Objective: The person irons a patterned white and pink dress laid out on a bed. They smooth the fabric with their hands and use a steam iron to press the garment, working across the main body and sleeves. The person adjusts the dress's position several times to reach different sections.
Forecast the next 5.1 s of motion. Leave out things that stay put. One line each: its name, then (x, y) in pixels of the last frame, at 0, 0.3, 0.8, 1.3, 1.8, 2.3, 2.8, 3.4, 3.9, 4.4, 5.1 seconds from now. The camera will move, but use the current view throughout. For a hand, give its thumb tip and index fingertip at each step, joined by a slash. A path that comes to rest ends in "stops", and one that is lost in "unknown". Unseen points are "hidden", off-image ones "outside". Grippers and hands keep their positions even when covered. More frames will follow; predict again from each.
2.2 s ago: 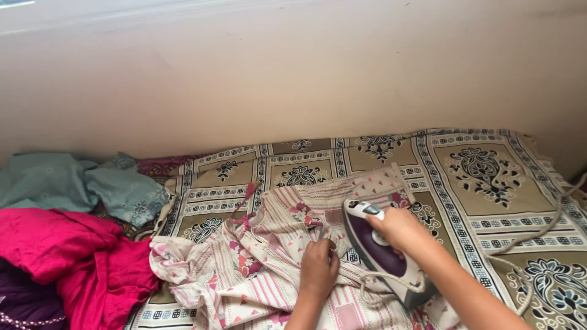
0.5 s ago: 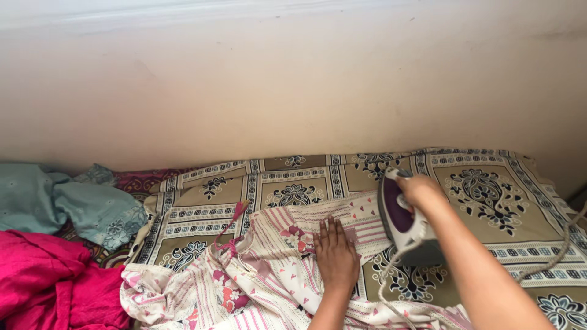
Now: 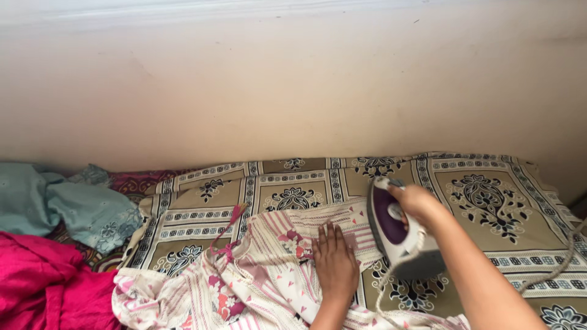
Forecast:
purple and white steam iron: (400, 226) (400, 257) (387, 263) (375, 276) (352, 260) (328, 248) (314, 244) (318, 244) (321, 242) (336, 237) (384, 234)
white and pink patterned dress: (275, 280) (275, 280) (275, 277) (273, 280) (268, 281) (264, 279) (270, 279) (266, 280) (261, 282) (256, 280) (256, 280)
left hand: (347, 245)/(334, 226) (323, 223)/(319, 211) (306, 228)/(296, 214) (289, 219)/(283, 212) (271, 229)/(269, 215) (256, 224)/(253, 218) (259, 225)/(256, 219) (256, 226)/(254, 219) (279, 226)/(280, 218) (290, 234)/(279, 220) (298, 234)/(282, 217)
right hand: (392, 190)/(397, 210) (388, 218)/(400, 242) (372, 228)/(385, 248) (361, 251)/(370, 256) (326, 236)/(339, 237) (301, 226)/(319, 226) (290, 221)/(310, 226) (297, 220)/(317, 226) (302, 214)/(323, 223) (317, 208)/(337, 217) (368, 199)/(387, 222)

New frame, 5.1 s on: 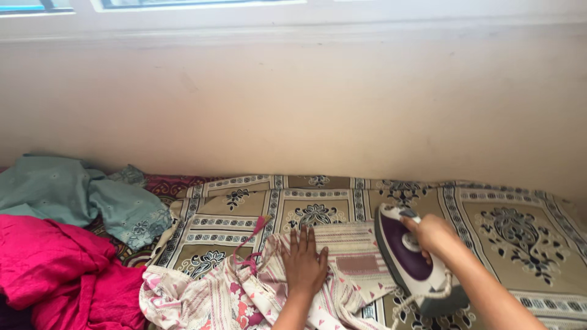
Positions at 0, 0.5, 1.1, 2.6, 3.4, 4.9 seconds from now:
purple and white steam iron: (415, 257) (377, 264) (379, 258) (418, 272) (407, 254) (431, 270)
right hand: (400, 219)/(419, 245) (363, 230)/(377, 244) (374, 224)/(387, 243) (412, 227)/(423, 254) (405, 227)/(412, 211) (430, 248)/(440, 229)

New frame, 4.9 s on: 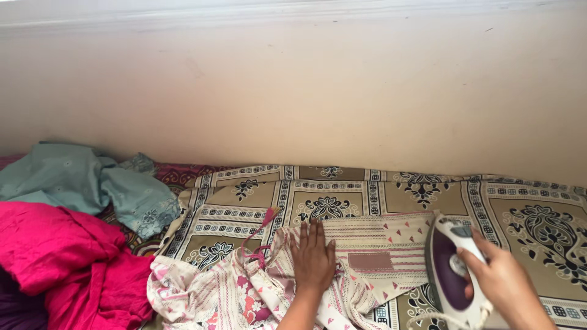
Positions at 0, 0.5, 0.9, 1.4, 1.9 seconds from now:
purple and white steam iron: (459, 273) (461, 256) (449, 270) (423, 273) (380, 262)
left hand: (332, 241)/(317, 222) (333, 240)/(319, 221) (332, 240)/(319, 221) (317, 242)/(312, 221) (311, 247)/(310, 222)
right hand: (459, 250)/(471, 230) (462, 230)/(468, 216) (451, 250)/(452, 235) (424, 255)/(416, 238) (371, 241)/(365, 222)

